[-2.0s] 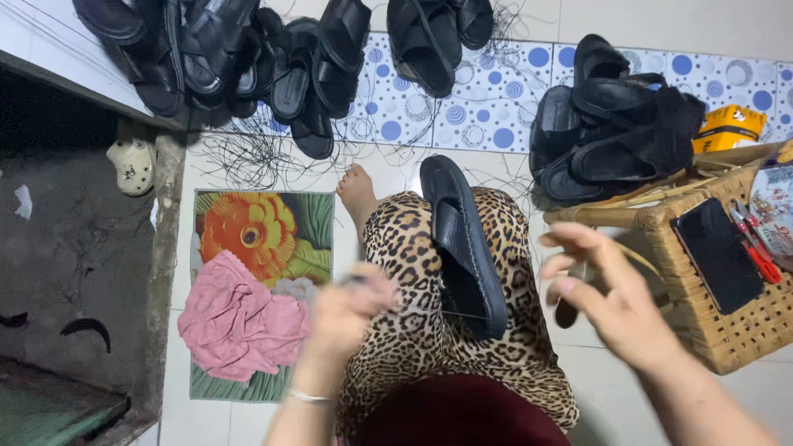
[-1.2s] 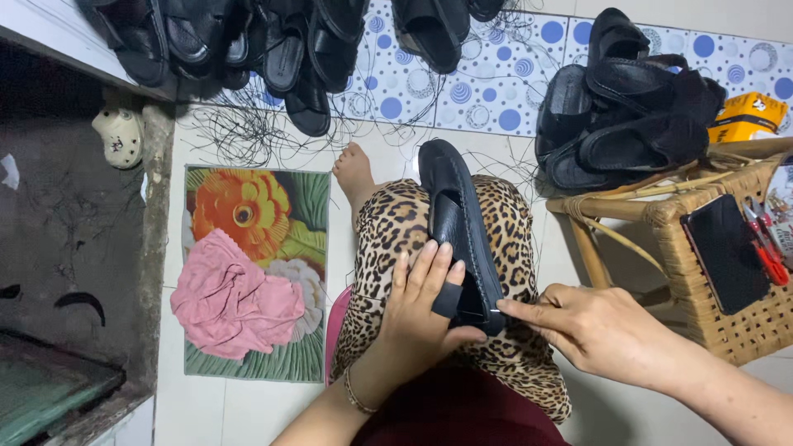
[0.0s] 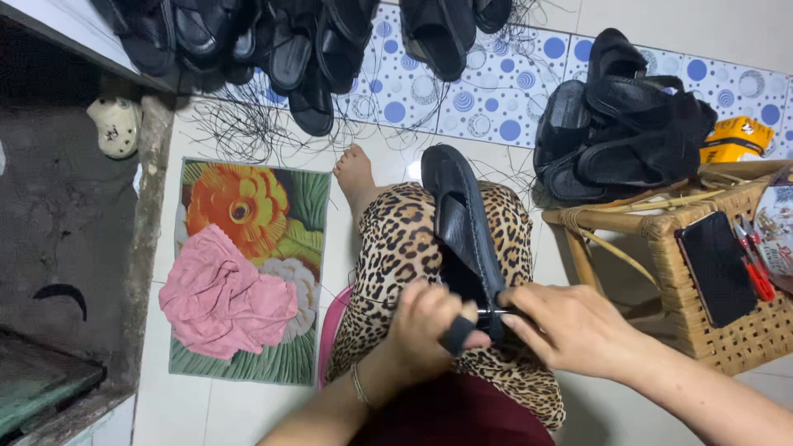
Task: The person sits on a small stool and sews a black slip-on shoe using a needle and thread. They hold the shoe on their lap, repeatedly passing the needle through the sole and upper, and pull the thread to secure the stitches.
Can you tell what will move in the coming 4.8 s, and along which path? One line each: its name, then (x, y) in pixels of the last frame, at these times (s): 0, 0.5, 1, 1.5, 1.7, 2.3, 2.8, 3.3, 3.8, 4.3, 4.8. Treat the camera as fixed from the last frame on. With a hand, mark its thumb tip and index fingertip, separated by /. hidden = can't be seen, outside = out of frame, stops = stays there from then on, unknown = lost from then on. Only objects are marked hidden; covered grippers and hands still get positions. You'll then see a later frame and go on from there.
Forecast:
sewing awl needle: (508, 312) (516, 315) (604, 325) (558, 342) (554, 357) (591, 286) (560, 318) (547, 317) (534, 338) (533, 330) (542, 331)
black thread: (477, 312) (475, 309) (551, 315) (509, 339) (512, 352) (513, 297) (510, 320) (495, 308) (485, 322) (472, 315) (561, 274)
left hand: (480, 341)/(467, 298) (463, 312)/(451, 322) (474, 300)/(480, 278) (467, 302)/(471, 292) (456, 302)/(452, 288) (435, 342)/(407, 355) (509, 356)/(489, 311) (501, 314)/(476, 317) (478, 319)/(471, 327) (475, 328)/(467, 334) (463, 311)/(464, 315)
right hand: (508, 321)/(506, 303) (512, 326)/(508, 300) (609, 336)/(571, 287) (544, 342)/(549, 364) (525, 361)/(506, 368) (561, 275)/(567, 282) (540, 332)/(522, 337) (518, 318)/(500, 307) (502, 333)/(492, 320) (497, 325)/(482, 315) (691, 230)/(689, 222)

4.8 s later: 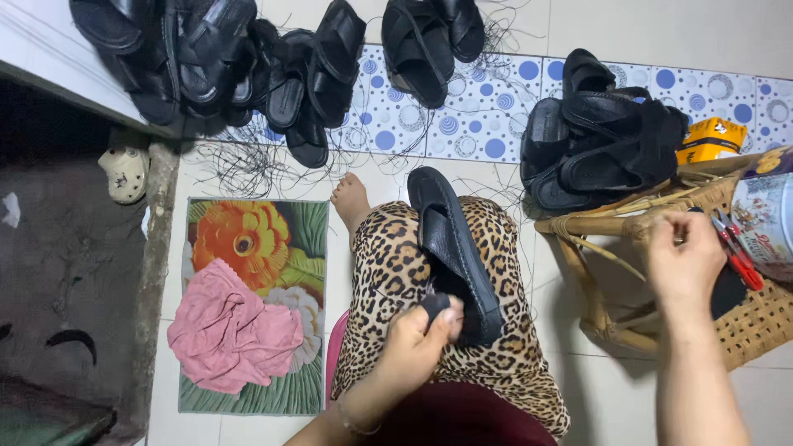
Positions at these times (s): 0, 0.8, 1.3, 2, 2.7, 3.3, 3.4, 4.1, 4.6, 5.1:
black cross-strap sandal: (455, 255) (455, 255) (455, 255) (458, 246) (481, 238) (464, 255) (452, 262) (442, 260) (443, 255) (440, 248)
sewing awl needle: (528, 331) (540, 328) hidden hidden hidden hidden hidden (502, 328) (500, 326) (503, 317)
black thread: (545, 279) (432, 295) (463, 291) (395, 346) (402, 371) (451, 330) (433, 331) (450, 333) (454, 330) (456, 327)
left hand: (455, 320)/(457, 324) (340, 257)/(363, 258) (425, 291)/(429, 273) (340, 345)/(355, 369) (348, 362)/(355, 389) (292, 331)/(302, 357) (279, 321)/(290, 342) (467, 356)/(430, 279) (475, 351)/(437, 277) (478, 339)/(448, 274)
right hand: (662, 228)/(659, 221) (511, 320)/(495, 343) (516, 260)/(521, 292) (492, 267)/(495, 210) (519, 270)/(523, 212) (472, 288)/(481, 230) (470, 288)/(473, 239) (517, 348)/(484, 311) (521, 346)/(482, 319) (521, 344)/(486, 314)

